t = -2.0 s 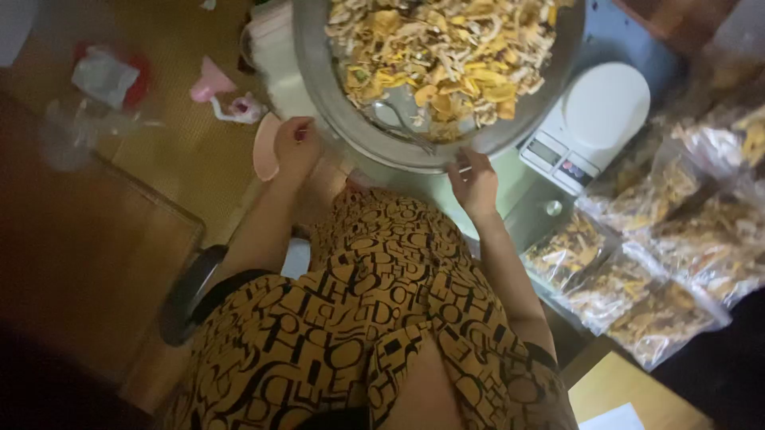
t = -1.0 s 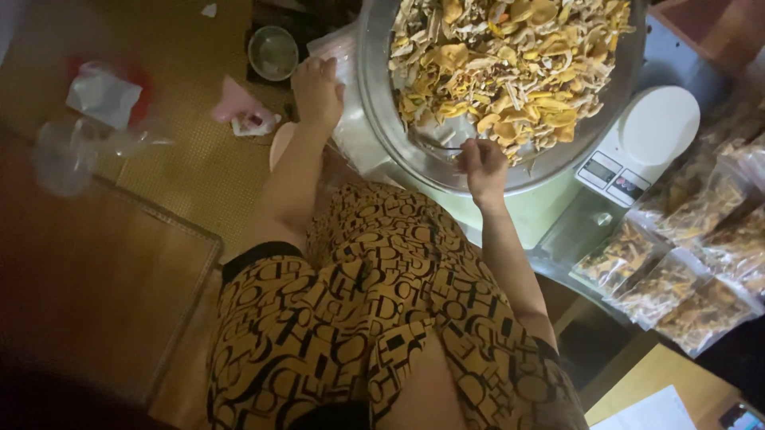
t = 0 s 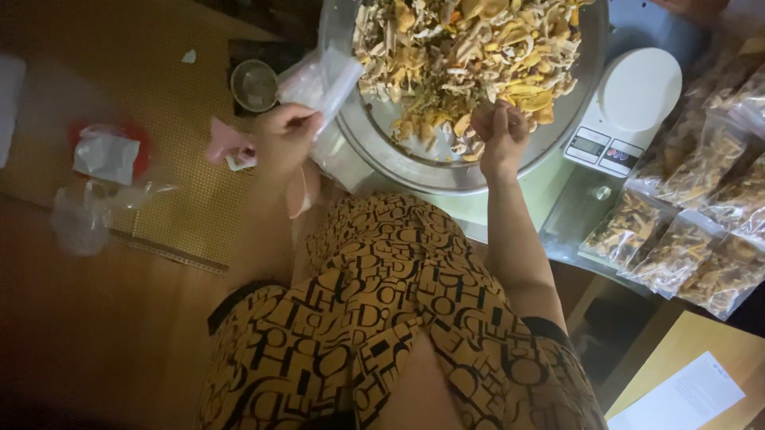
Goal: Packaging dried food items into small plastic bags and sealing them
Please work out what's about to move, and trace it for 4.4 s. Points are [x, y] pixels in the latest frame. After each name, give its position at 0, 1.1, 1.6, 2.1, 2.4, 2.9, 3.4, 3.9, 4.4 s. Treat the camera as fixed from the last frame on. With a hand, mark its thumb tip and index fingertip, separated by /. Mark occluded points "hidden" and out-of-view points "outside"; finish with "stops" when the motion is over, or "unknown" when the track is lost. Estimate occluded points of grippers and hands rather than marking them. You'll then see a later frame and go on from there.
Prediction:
metal spoon: hidden [511, 149] [508, 157] [485, 152] [485, 157] [482, 158] [479, 160] [477, 161] [482, 152]
small clear zip bag: [320, 86] [408, 107] [412, 109] [404, 101] [406, 110] [417, 137] [407, 130] [371, 115] [391, 121]
left hand: [322, 116]/[313, 112] [437, 138]/[427, 134] [443, 132]/[434, 129] [441, 133]/[438, 132] [437, 132]/[429, 136] [445, 170]/[436, 166] [405, 149]/[396, 156] [381, 144]/[380, 143] [405, 147]/[408, 139]
right hand: [504, 106]/[502, 104] [534, 160]/[529, 154] [524, 164]/[521, 159] [508, 158]/[505, 153] [498, 155]/[514, 147] [446, 152]/[439, 151] [446, 158]/[442, 152] [491, 161]/[497, 157] [508, 156]/[500, 156]

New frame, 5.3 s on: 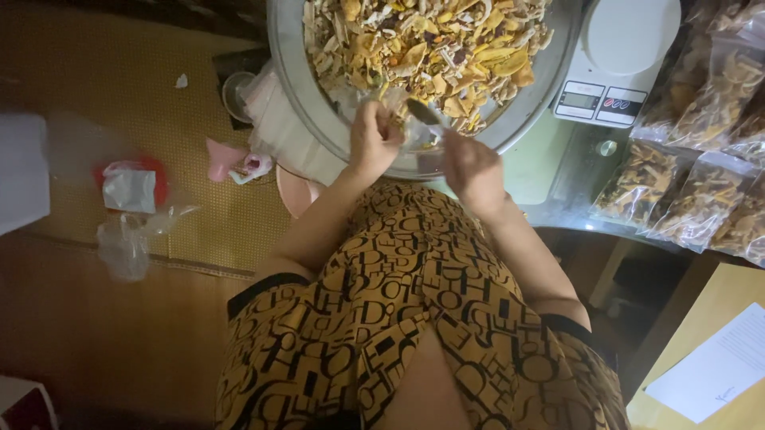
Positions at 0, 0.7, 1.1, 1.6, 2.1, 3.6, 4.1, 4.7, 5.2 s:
metal spoon: [430, 118] [434, 116] [466, 90] [477, 86] [449, 110] [478, 72] [469, 93] [448, 91] [445, 99]
small clear zip bag: [377, 110] [340, 113] [366, 110] [387, 101] [390, 103] [375, 108] [391, 99] [373, 104] [351, 108]
left hand: [394, 122]/[387, 112] [340, 129]/[333, 122] [367, 127]/[362, 117] [389, 118]/[388, 107] [395, 115]/[390, 105] [373, 125]/[363, 113] [393, 111]/[385, 103] [367, 112]/[355, 102] [344, 120]/[335, 112]
right hand: [447, 142]/[442, 134] [456, 111]/[455, 111] [484, 85]/[477, 85] [504, 86]/[497, 84] [455, 114]/[453, 112] [504, 75]/[496, 69] [497, 87]/[488, 88] [485, 113]/[476, 105] [471, 94]/[465, 94]

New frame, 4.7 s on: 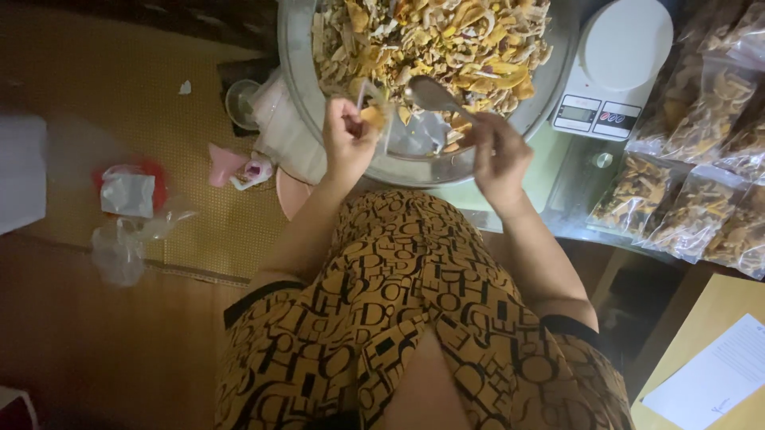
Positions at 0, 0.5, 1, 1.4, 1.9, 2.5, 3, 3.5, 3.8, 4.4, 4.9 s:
metal spoon: [445, 102] [443, 109] [462, 88] [491, 92] [439, 125] [467, 158] [463, 77] [469, 77] [448, 109] [409, 131] [312, 87]
small clear zip bag: [372, 113] [350, 116] [365, 119] [396, 110] [403, 114] [383, 117] [382, 116] [384, 115] [389, 112] [319, 132] [226, 125]
left hand: [366, 121]/[355, 111] [343, 128]/[335, 120] [361, 130]/[352, 120] [391, 125]/[387, 115] [403, 124]/[395, 114] [375, 127]/[366, 120] [373, 126]/[365, 120] [378, 126]/[368, 118] [382, 123]/[374, 113] [298, 134]/[281, 124] [219, 133]/[190, 135]
right hand: [480, 123]/[471, 115] [467, 105]/[462, 106] [482, 89]/[477, 87] [526, 89]/[516, 87] [447, 144]/[435, 135] [502, 151]/[498, 151] [494, 79]/[488, 79] [508, 80]/[499, 76] [494, 107]/[483, 108] [456, 126]/[452, 126] [362, 101]/[355, 102]

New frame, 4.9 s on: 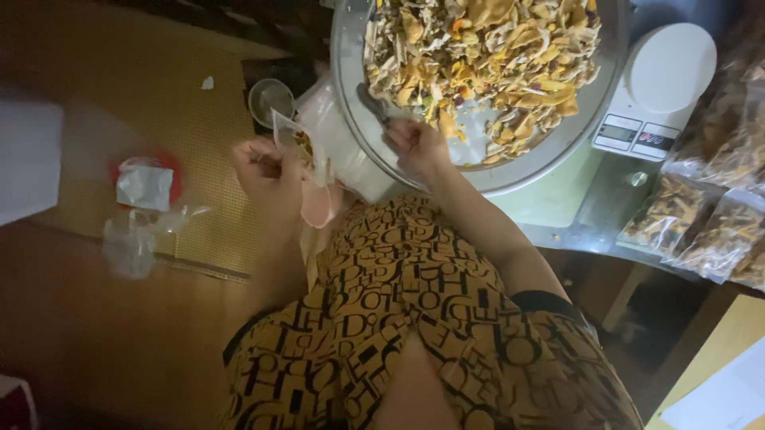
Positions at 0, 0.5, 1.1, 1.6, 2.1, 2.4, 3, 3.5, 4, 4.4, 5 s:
metal spoon: [377, 109] [441, 103] [516, 140] [558, 161] [532, 148] [475, 172] [403, 156] stops
small clear zip bag: [299, 146] [335, 145] [411, 152] [470, 140] [449, 138] [439, 153] [543, 193] [643, 93] [629, 85] stops
left hand: [291, 152]/[267, 154] [327, 145]/[310, 138] [406, 151]/[398, 141] [465, 142]/[464, 137] [439, 141]/[438, 130] [415, 127]/[419, 110] [523, 197]/[543, 194] [486, 191]/[498, 176] [438, 199]/[441, 183] [445, 200]/[447, 186] [441, 203]/[441, 192]
right hand: [410, 119]/[404, 120] [477, 118]/[472, 115] [545, 144]/[535, 142] [588, 164]/[576, 157] [559, 197]/[555, 178] [510, 184]/[504, 175] [533, 194]/[539, 173] [635, 132]/[654, 120] [593, 165]/[598, 151] [559, 183]/[557, 178] [590, 133]/[592, 128]

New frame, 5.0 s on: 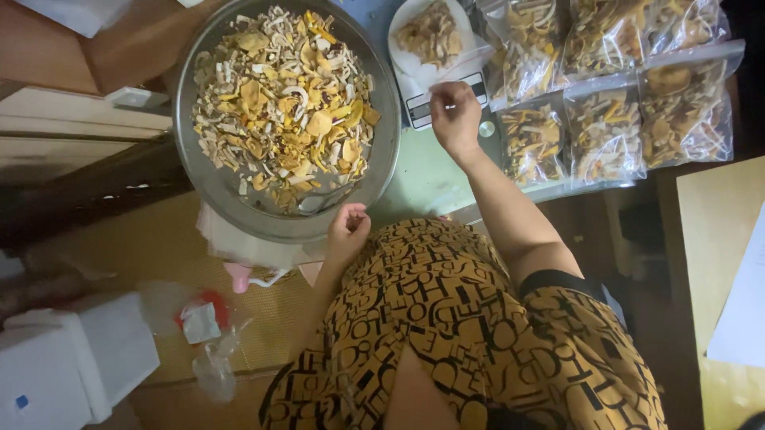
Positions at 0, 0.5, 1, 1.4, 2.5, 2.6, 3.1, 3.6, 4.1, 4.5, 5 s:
small clear zip bag: [435, 43] [421, 35] [358, 136] [387, 192] [365, 208] [372, 207] [371, 214] [368, 212] [368, 210] [369, 202] [390, 189]
left hand: [369, 219]/[365, 209] [366, 216]/[362, 206] [339, 194]/[323, 179] [369, 196]/[372, 184] [348, 217]/[351, 200] [353, 215]/[361, 203] [369, 213]/[372, 203] [383, 210]/[380, 205] [360, 211]/[363, 206] [328, 208]/[329, 210] [354, 231]/[354, 156]
right hand: [435, 94]/[432, 90] [433, 76]/[426, 79] [391, 149]/[390, 137] [404, 172]/[406, 155] [413, 185]/[417, 175] [414, 186]/[416, 176] [397, 200]/[397, 172] [391, 198]/[398, 171] [397, 190]/[392, 161] [380, 189]/[375, 168] [391, 153]/[389, 134]

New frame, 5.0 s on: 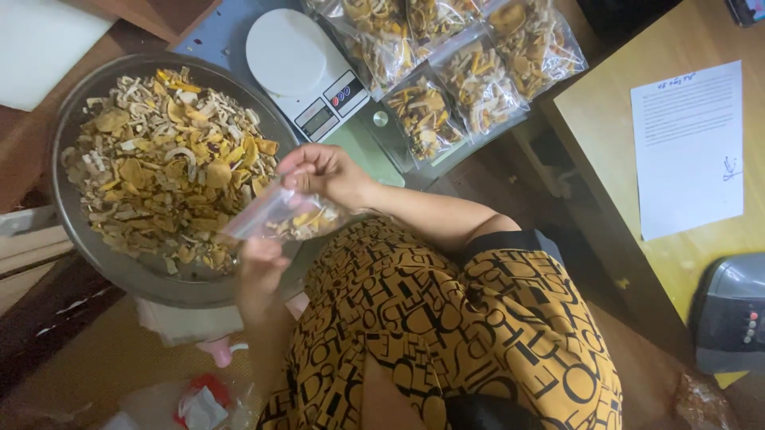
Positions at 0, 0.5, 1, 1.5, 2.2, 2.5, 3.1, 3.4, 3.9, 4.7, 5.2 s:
small clear zip bag: [289, 215] [283, 195] [286, 205] [339, 186] [435, 133] [434, 110] [444, 111] stops
left hand: [278, 266]/[255, 192] [315, 198]/[299, 196] [302, 210]/[297, 204] [324, 176]/[328, 176] [336, 186]/[340, 178] [336, 191]/[341, 183] [334, 190]/[339, 183] [316, 190]/[317, 182] [260, 260]/[257, 259] [137, 181]/[109, 184] [170, 186]/[172, 186]
right hand: [288, 177]/[280, 160] [318, 217]/[311, 188] [325, 225]/[320, 207] [359, 197]/[360, 176] [448, 154]/[456, 138] [449, 131]/[458, 123] [461, 139]/[471, 143] [442, 167]/[446, 173] [361, 174]/[361, 165] [293, 117]/[310, 86] [270, 147]/[272, 106]

